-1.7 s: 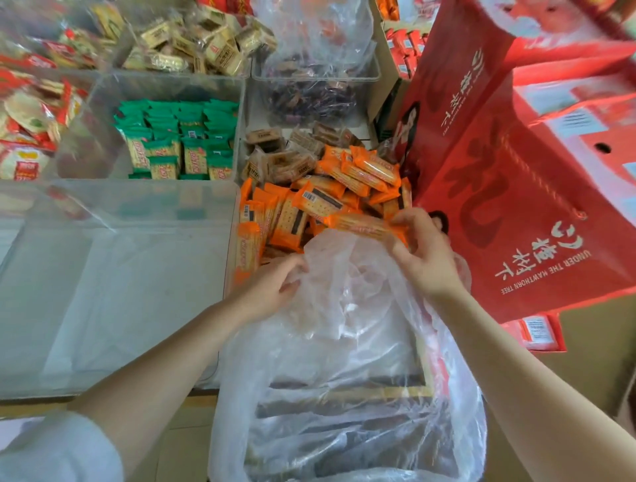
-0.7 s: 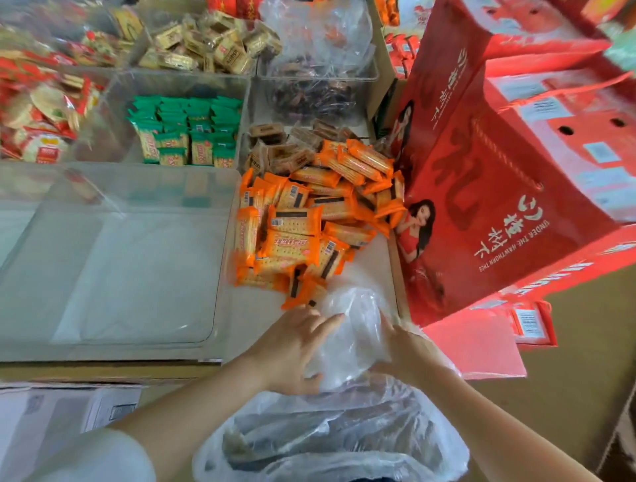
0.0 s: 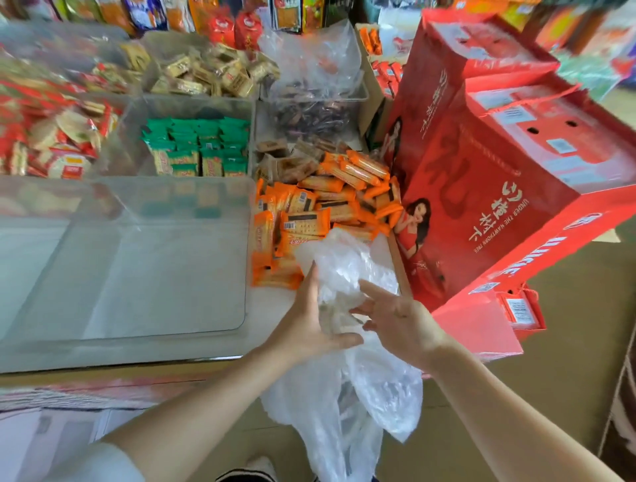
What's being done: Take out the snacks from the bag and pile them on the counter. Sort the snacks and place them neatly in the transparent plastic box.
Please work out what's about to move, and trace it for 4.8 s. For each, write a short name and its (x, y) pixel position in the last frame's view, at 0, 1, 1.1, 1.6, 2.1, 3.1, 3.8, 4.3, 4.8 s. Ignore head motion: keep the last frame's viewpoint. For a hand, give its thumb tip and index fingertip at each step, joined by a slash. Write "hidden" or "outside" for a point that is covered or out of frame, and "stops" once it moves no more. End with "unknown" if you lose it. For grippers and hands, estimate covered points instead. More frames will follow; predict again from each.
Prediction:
translucent plastic bag: (346, 348) (298, 193) (288, 162) (239, 101) (223, 106) (212, 97) stops
orange cracker packet: hidden hidden hidden hidden hidden hidden (266, 240) (262, 186) (141, 219)
orange cracker packet: hidden hidden hidden hidden hidden (305, 222) (348, 209) (321, 165) (198, 191)
left hand: (362, 332)/(324, 262) (309, 241)/(284, 151) (288, 210)/(259, 131) (186, 80)/(177, 55) (209, 155)/(208, 137) (276, 215)/(285, 203) (265, 233)/(271, 230) (262, 185)/(258, 167) (142, 217)/(140, 206)
right hand: (368, 315)/(349, 286) (316, 161)/(300, 155) (293, 122)/(290, 128) (279, 123)/(304, 110) (210, 143)/(213, 146) (314, 223)/(323, 207) (366, 191)/(369, 180) (335, 168)/(336, 158) (199, 192)/(210, 193)

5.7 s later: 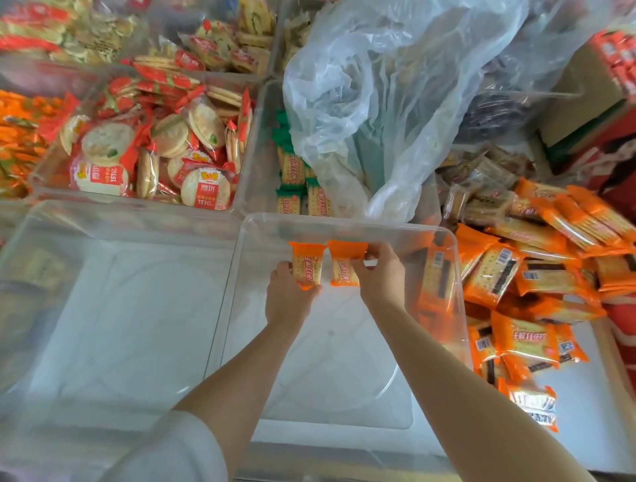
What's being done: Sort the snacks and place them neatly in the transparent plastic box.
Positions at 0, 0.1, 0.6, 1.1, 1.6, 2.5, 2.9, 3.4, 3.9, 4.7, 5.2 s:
orange cracker packet: (307, 265) (307, 266) (297, 260) (296, 254) stops
orange cracker packet: (347, 263) (346, 263) (335, 261) (342, 249) stops
orange cracker packet: hidden hidden hidden hidden hidden (567, 334) (337, 291) (300, 278) (293, 273) (280, 265) (280, 265)
orange cracker packet: hidden hidden hidden hidden (524, 339) outside (408, 269) (341, 267) stops
orange cracker packet: hidden hidden hidden hidden hidden hidden hidden hidden (478, 312) (523, 322) (354, 283)
left hand: (322, 288)/(299, 274) (319, 288)/(296, 274) (290, 275)/(282, 266) (308, 299)/(307, 285) (480, 331)/(484, 318) (545, 345)/(531, 331) (339, 303)/(334, 294) (295, 281)/(288, 281) (288, 285)/(280, 282) (497, 336)/(496, 308) (349, 290)/(336, 279)
right hand: (358, 256)/(361, 249) (358, 257)/(361, 251) (337, 265)/(349, 271) (413, 249)/(409, 246) (524, 351)/(520, 304) (621, 261)/(605, 245) (397, 269)/(408, 253) (342, 270)/(354, 269) (474, 317)/(471, 302) (526, 301)/(492, 280) (437, 344)/(439, 311)

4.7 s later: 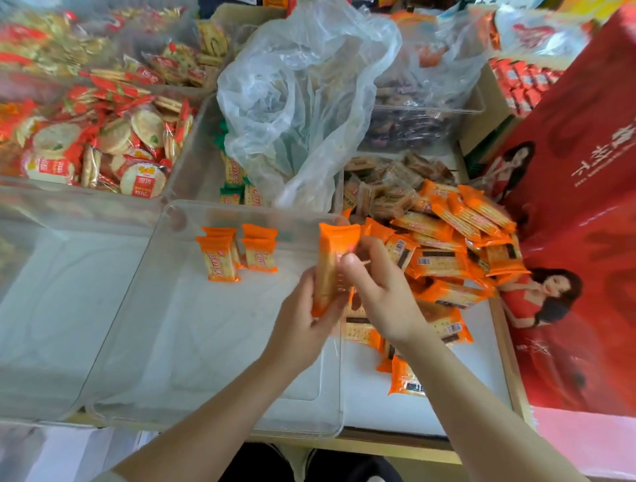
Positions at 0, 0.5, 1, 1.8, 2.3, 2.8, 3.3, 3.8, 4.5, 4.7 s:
orange cracker packet: (334, 268) (261, 262) (244, 266) (240, 262) (211, 266) (209, 259) (209, 259) (209, 259) (219, 268) (219, 271)
orange cracker packet: hidden hidden (385, 303) (262, 289) (243, 293) (243, 293) (243, 293) (246, 302) (267, 263) (257, 262)
orange cracker packet: hidden hidden (359, 328) (359, 328) (357, 306) (354, 274) (213, 281) (211, 274) (196, 319) (196, 319)
left hand: (348, 294)/(342, 268) (261, 270)/(255, 263) (245, 277)/(236, 280) (268, 295)/(263, 283) (203, 271)/(195, 274) (310, 290)/(312, 280) (209, 286)/(205, 283) (224, 277)/(189, 270) (216, 297)/(209, 249) (209, 293)/(213, 244)
right hand: (337, 252)/(342, 247) (345, 323)/(350, 294) (379, 311)/(378, 297) (372, 283)/(366, 279) (347, 334)/(348, 300) (366, 281)/(357, 259) (324, 282)/(310, 274) (244, 291)/(270, 285) (265, 269)/(277, 262) (251, 265)/(273, 249)

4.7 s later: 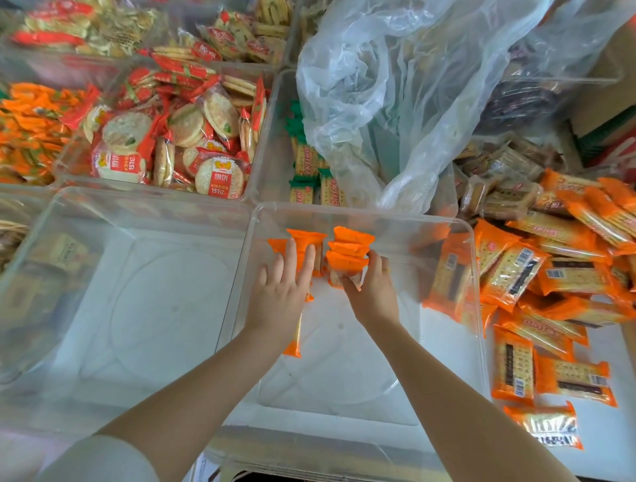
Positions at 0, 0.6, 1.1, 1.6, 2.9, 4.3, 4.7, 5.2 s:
orange cracker packet: (304, 278) (305, 275) (302, 277) (289, 275) (288, 262) stops
orange cracker packet: (347, 269) (334, 267) (333, 272) (343, 266) (335, 270) stops
orange cracker packet: (293, 338) (293, 338) (293, 338) (293, 338) (286, 363) (286, 282) stops
left hand: (294, 302)/(299, 249) (284, 285)/(285, 249) (290, 279)/(292, 249) (273, 301)/(275, 283) (254, 323)/(237, 267) (432, 352)/(433, 320) (584, 370)/(580, 339) (535, 381)/(501, 348)
right hand: (339, 272)/(361, 253) (328, 269)/(345, 247) (329, 285)/(364, 261) (313, 282)/(326, 286) (282, 350)/(295, 326) (567, 330)/(563, 321) (533, 343)/(548, 314) (562, 364)/(571, 333)

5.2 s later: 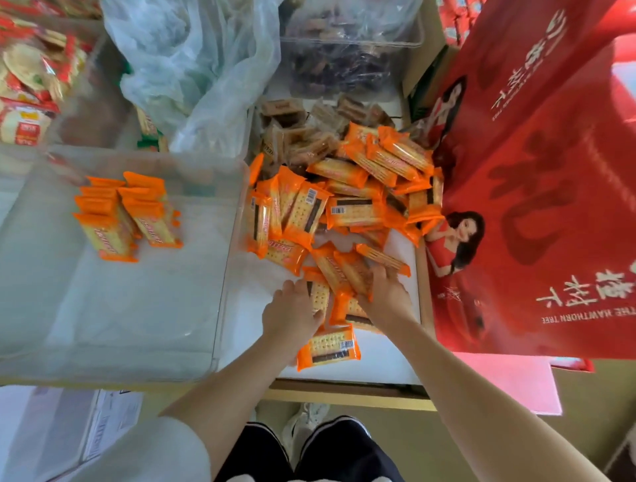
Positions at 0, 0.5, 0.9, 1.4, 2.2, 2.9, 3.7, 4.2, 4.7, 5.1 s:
orange cracker packet: (316, 295) (323, 288) (232, 263) (105, 246) (107, 246) (95, 240) (96, 252) stops
orange cracker packet: (356, 272) (377, 259) (291, 202) (149, 216) (157, 233) (137, 227) (142, 232) stops
orange cracker packet: hidden hidden hidden hidden hidden hidden hidden (360, 216) (348, 221) (377, 213)
left hand: (326, 305)/(307, 281) (336, 288)/(307, 270) (224, 235)/(260, 242) (119, 254)/(114, 240) (96, 247)/(91, 244) (115, 254)/(109, 270) (273, 195)/(281, 185) (297, 227)/(302, 203) (300, 207)/(294, 191) (328, 219)/(315, 196)
right hand: (357, 292)/(370, 266) (371, 272)/(387, 255) (315, 201)/(319, 195) (158, 213)/(155, 193) (147, 247)/(173, 229) (135, 234)/(175, 197) (314, 241)/(324, 220) (364, 194)/(370, 208) (358, 184)/(378, 197) (395, 181)/(366, 195)

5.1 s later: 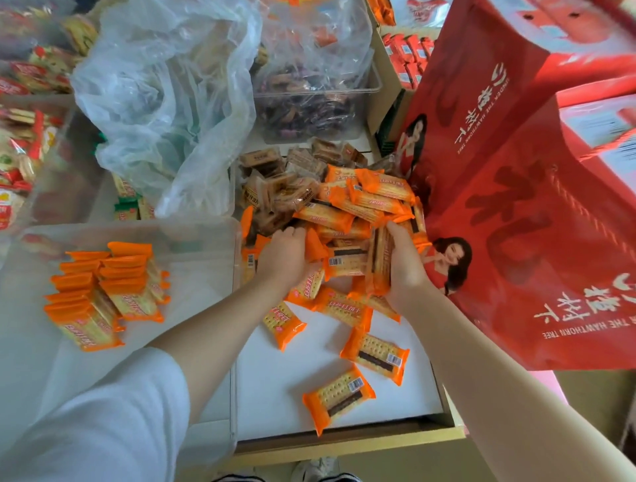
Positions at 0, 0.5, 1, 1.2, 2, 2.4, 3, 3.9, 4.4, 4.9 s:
orange cracker packet: (132, 299) (132, 299) (132, 299) (132, 299) (132, 299) (140, 346) (130, 304) (130, 304) (159, 351) (159, 332)
orange cracker packet: hidden (155, 271) (172, 256) (192, 258) (173, 262) (172, 261) (172, 261) (172, 261) (171, 266) (179, 265)
orange cracker packet: (379, 258) (187, 249) (155, 252) (169, 247) (168, 254) (161, 289) (161, 289) (200, 263) (221, 245) hidden
left hand: (323, 261)/(306, 239) (140, 256)/(135, 240) (157, 252)/(156, 236) (169, 251)/(176, 233) (131, 259)/(138, 260) (83, 336)/(107, 284) (72, 331)/(89, 297) (142, 317)/(157, 295) (146, 376)/(159, 319) (133, 333)/(138, 319)
right hand: (384, 219)/(358, 235) (225, 219)/(227, 214) (212, 251)/(214, 249) (234, 278)/(221, 264) (192, 279)/(203, 274) (141, 360)/(171, 315) (153, 304)/(176, 274) (225, 260)/(221, 250) (193, 265)/(184, 253) (212, 273)/(197, 262)

